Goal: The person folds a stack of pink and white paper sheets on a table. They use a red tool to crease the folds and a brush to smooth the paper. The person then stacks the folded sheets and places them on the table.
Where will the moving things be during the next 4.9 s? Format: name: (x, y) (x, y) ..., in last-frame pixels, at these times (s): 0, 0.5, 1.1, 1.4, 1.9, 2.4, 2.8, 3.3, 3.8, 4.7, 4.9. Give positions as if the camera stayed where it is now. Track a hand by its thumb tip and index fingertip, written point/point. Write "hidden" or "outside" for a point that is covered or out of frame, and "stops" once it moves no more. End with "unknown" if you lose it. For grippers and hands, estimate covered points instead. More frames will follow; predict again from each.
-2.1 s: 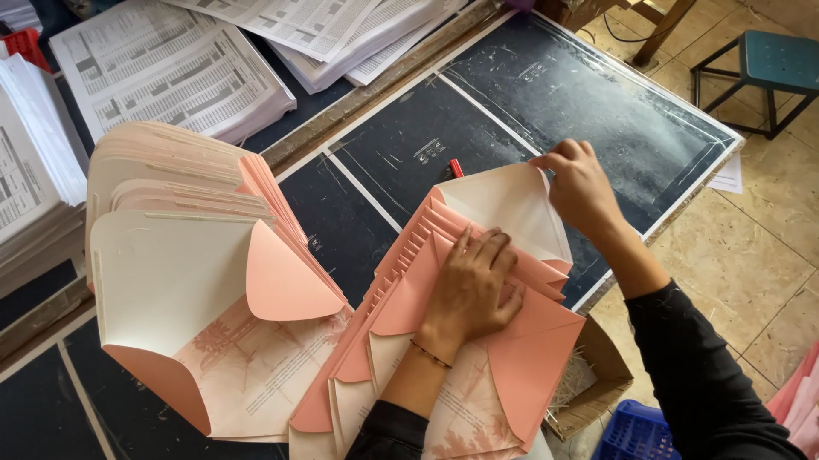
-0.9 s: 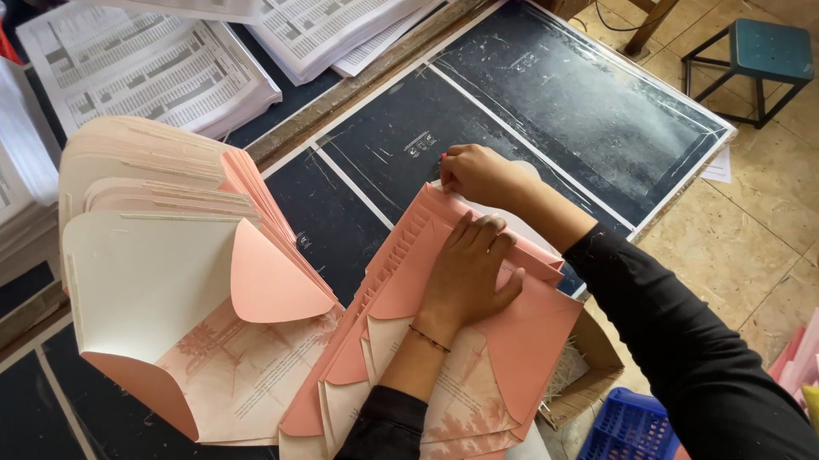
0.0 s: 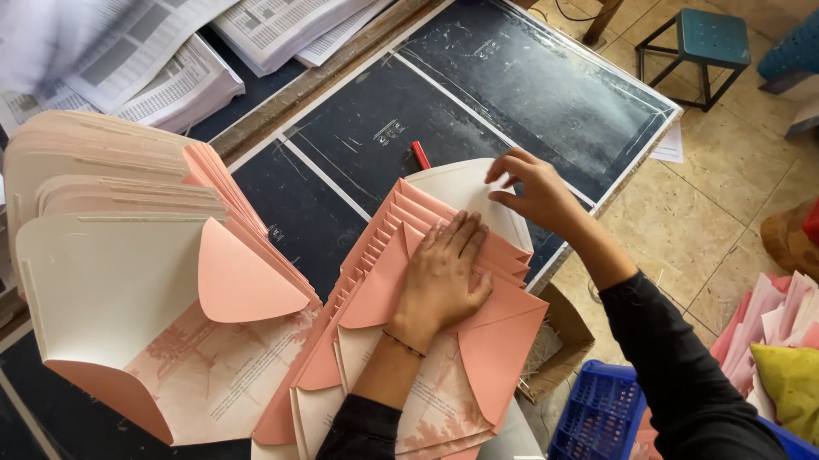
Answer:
left hand: (488, 279)/(485, 228) (488, 296)/(486, 244) stops
right hand: (490, 196)/(492, 179) (460, 187)/(465, 167) (468, 183)/(464, 161) (465, 184)/(465, 161) (469, 183)/(466, 160) (511, 216)/(508, 190) (474, 203)/(487, 182) (499, 160)/(504, 180) (512, 210)/(508, 190) (496, 214)/(501, 190) (502, 215)/(506, 192)

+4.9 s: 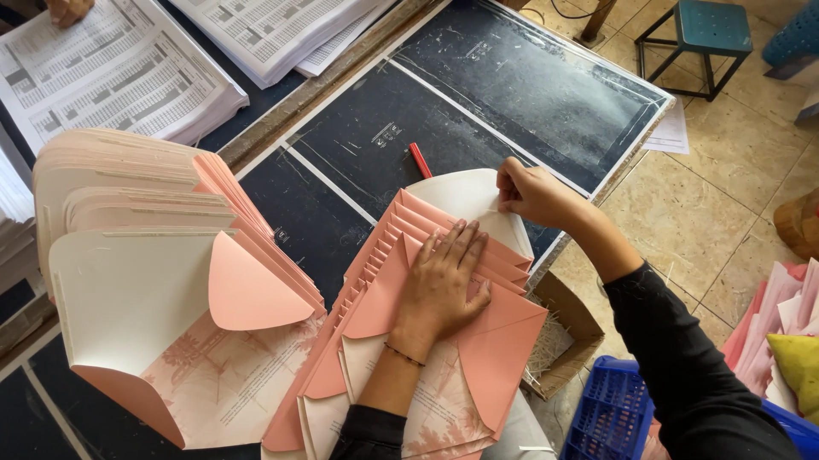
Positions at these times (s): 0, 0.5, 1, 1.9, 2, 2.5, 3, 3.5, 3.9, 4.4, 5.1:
stack of pink envelopes: (412, 327) (410, 328) (410, 325) (421, 314) (422, 314) (415, 322) (424, 323) (420, 323) stops
white tape backing strip: hidden hidden (636, 318) (573, 113) stops
left hand: (487, 287)/(485, 236) (487, 288)/(486, 236) (486, 282)/(483, 230) (499, 271)/(489, 226) (500, 270)/(485, 235) (484, 254)/(479, 241) (484, 255)/(484, 238) (470, 248)/(472, 234) (471, 253)/(477, 252) (487, 253)/(484, 225) (495, 253)/(485, 230)
right hand: (500, 211)/(503, 188) (496, 194)/(506, 192) (605, 331)/(618, 337) (531, 165)/(526, 136) (510, 176)/(501, 164) (472, 197)/(444, 186) (454, 224)/(434, 215) (420, 194)/(415, 183) (421, 184)/(407, 172) (415, 190)/(408, 171) (547, 156)/(518, 147)

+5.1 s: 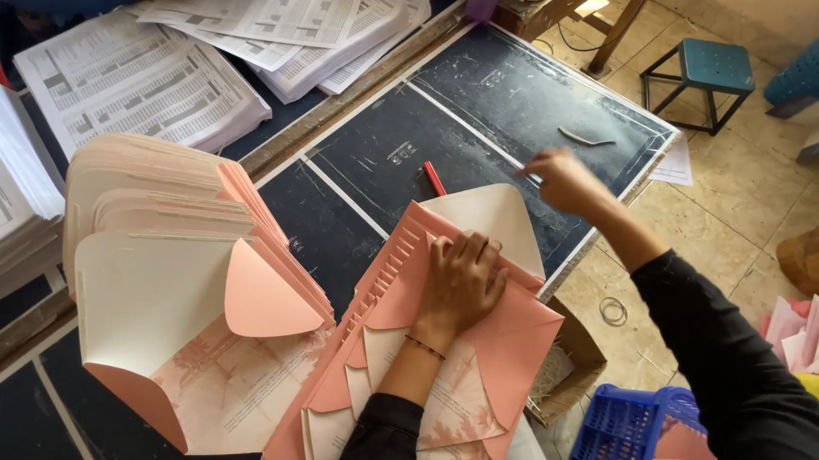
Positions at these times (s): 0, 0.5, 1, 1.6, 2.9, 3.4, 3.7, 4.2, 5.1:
stack of pink envelopes: (425, 340) (425, 343) (431, 345) (457, 368) outside outside outside outside outside
left hand: (506, 271)/(497, 248) (497, 307)/(481, 277) (502, 296)/(495, 273) (560, 341)/(576, 334) outside outside outside outside outside
right hand: (559, 180)/(530, 170) (461, 243)/(432, 223) (491, 252)/(476, 212) (585, 319)/(563, 307) outside outside outside/(235, 448) outside outside

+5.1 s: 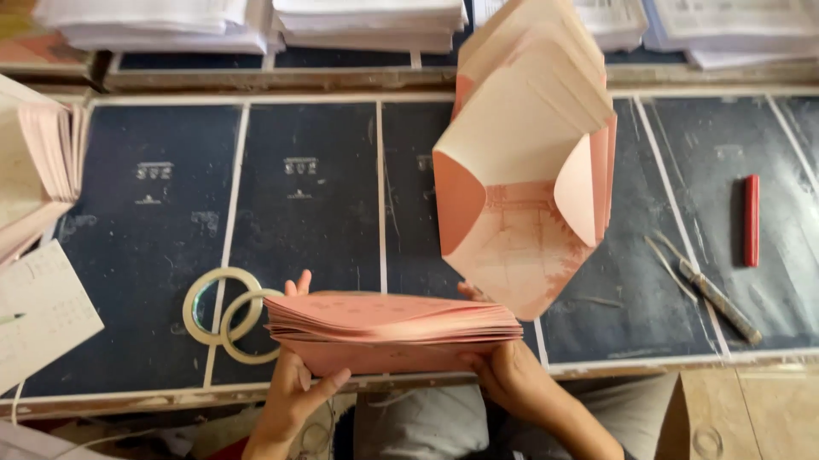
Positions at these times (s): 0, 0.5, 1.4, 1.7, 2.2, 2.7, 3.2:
stack of pink envelopes: (394, 332) (379, 286) (371, 293) (371, 296) (384, 318) (394, 359) (366, 295)
left hand: (343, 356)/(286, 283) (325, 346)/(304, 334) (344, 344)/(310, 335) (325, 371)/(284, 338) (328, 349)/(327, 322) (346, 376)/(287, 304) (329, 352)/(256, 306)
right hand: (465, 352)/(475, 301) (448, 351)/(467, 317) (398, 335)/(401, 273) (464, 299)/(501, 249) (464, 333)/(464, 294) (463, 356)/(492, 288) (441, 330)/(467, 338)

